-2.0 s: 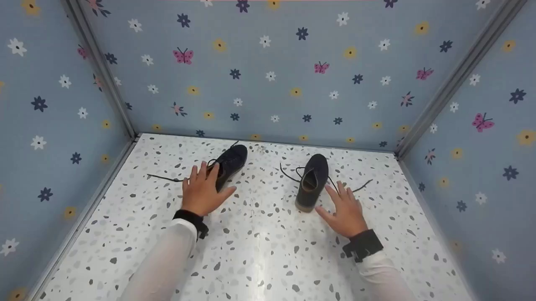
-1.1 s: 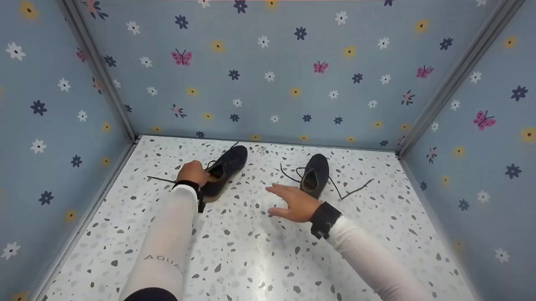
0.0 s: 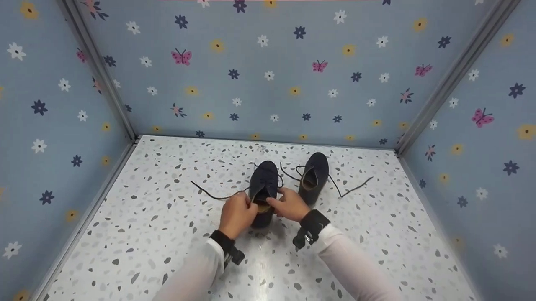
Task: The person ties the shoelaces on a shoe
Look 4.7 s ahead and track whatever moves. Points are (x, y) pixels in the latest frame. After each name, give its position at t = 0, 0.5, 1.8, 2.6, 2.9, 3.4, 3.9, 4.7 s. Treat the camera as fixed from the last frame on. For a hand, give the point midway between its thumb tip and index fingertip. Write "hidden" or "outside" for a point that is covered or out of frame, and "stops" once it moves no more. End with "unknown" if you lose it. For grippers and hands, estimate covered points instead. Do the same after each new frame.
dark navy lace-up shoe: (263, 191) (275, 208) (280, 226) stops
thin black shoelace: (262, 188) (274, 206) (278, 215) (279, 212) (279, 209) (280, 201) (281, 200) (282, 195)
left hand: (246, 202) (261, 223) (253, 212) (255, 196) (257, 188) (258, 185) (259, 186) (264, 182)
right hand: (265, 190) (279, 210) (290, 203) (290, 196) (292, 190) (294, 182) (294, 185) (298, 181)

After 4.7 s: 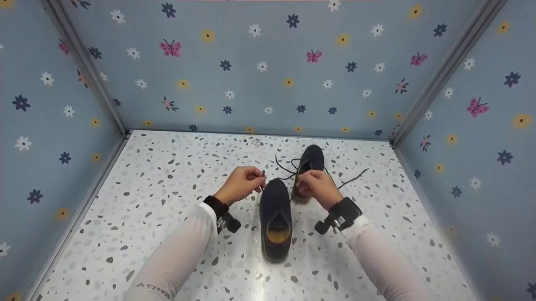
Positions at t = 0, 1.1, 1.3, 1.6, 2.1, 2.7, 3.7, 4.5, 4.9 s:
thin black shoelace: (276, 189) (286, 175) (286, 176) (286, 179) (286, 184) (285, 183) (283, 180) (283, 180) (280, 185)
left hand: (259, 176) (278, 176) (280, 181) (281, 184) (275, 183) stops
right hand: (293, 175) (281, 155) (279, 155) (275, 158) (286, 171) (287, 185) (283, 176) (283, 173) (279, 186)

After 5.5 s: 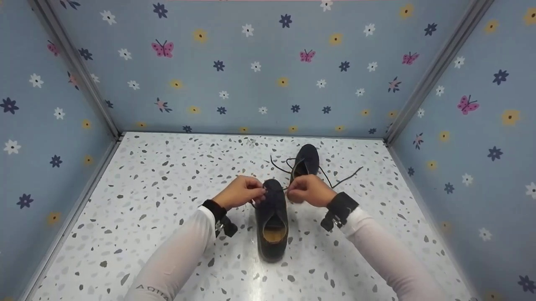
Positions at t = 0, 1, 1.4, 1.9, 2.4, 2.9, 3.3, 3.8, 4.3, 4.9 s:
thin black shoelace: (274, 191) (267, 197) (269, 197) (274, 194) (275, 193) (277, 198) (276, 205) stops
left hand: (259, 189) (259, 193) (258, 193) (254, 189) (252, 186) (237, 180) (225, 199) (233, 204) (256, 211) (249, 205)
right hand: (283, 190) (265, 195) (273, 190) (302, 181) (316, 183) (330, 190) (342, 202) (314, 204) (283, 205) (297, 200)

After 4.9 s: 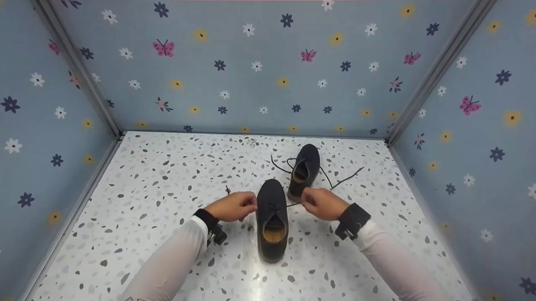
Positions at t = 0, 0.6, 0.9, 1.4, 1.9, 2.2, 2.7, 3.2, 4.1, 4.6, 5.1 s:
thin black shoelace: (274, 208) (275, 209) (275, 209) (274, 208) (274, 207) (275, 207) (276, 204) (270, 197) (266, 201) stops
left hand: (249, 205) (246, 209) (247, 204) (244, 204) (246, 199) (250, 195) (255, 195) (254, 197) (257, 195) (252, 191) (241, 195)
right hand: (297, 200) (308, 208) (310, 207) (320, 200) (323, 195) (327, 186) (308, 163) (261, 158) (262, 195) (265, 197) (269, 197)

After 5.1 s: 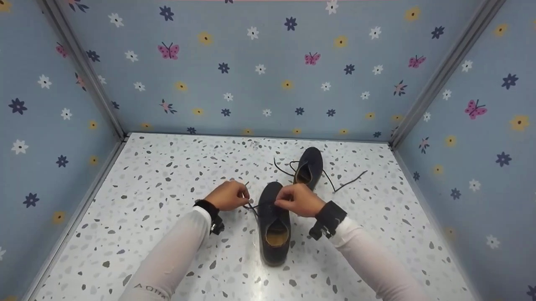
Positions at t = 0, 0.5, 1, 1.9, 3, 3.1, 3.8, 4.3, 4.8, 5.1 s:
thin black shoelace: (268, 207) (270, 206) (270, 203) (281, 213) (274, 205) (274, 204) (273, 202) (273, 209) stops
left hand: (243, 197) (251, 202) (243, 198) (271, 225) (259, 194) (260, 189) (264, 190) (262, 190) (256, 191) (254, 193)
right hand: (271, 200) (273, 199) (277, 195) (279, 191) (274, 190) (274, 190) (272, 193) (273, 209) stops

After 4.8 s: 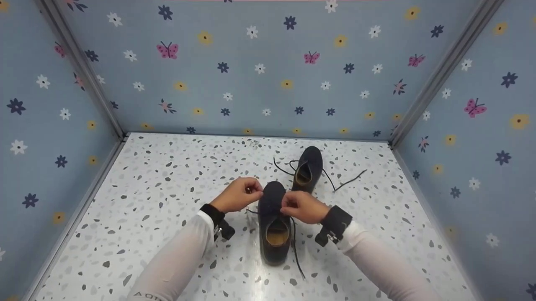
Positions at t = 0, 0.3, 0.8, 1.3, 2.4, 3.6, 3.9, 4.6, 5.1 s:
left hand: (256, 191) (254, 193) (251, 200) (247, 214) (266, 206) (265, 207) (266, 206) stops

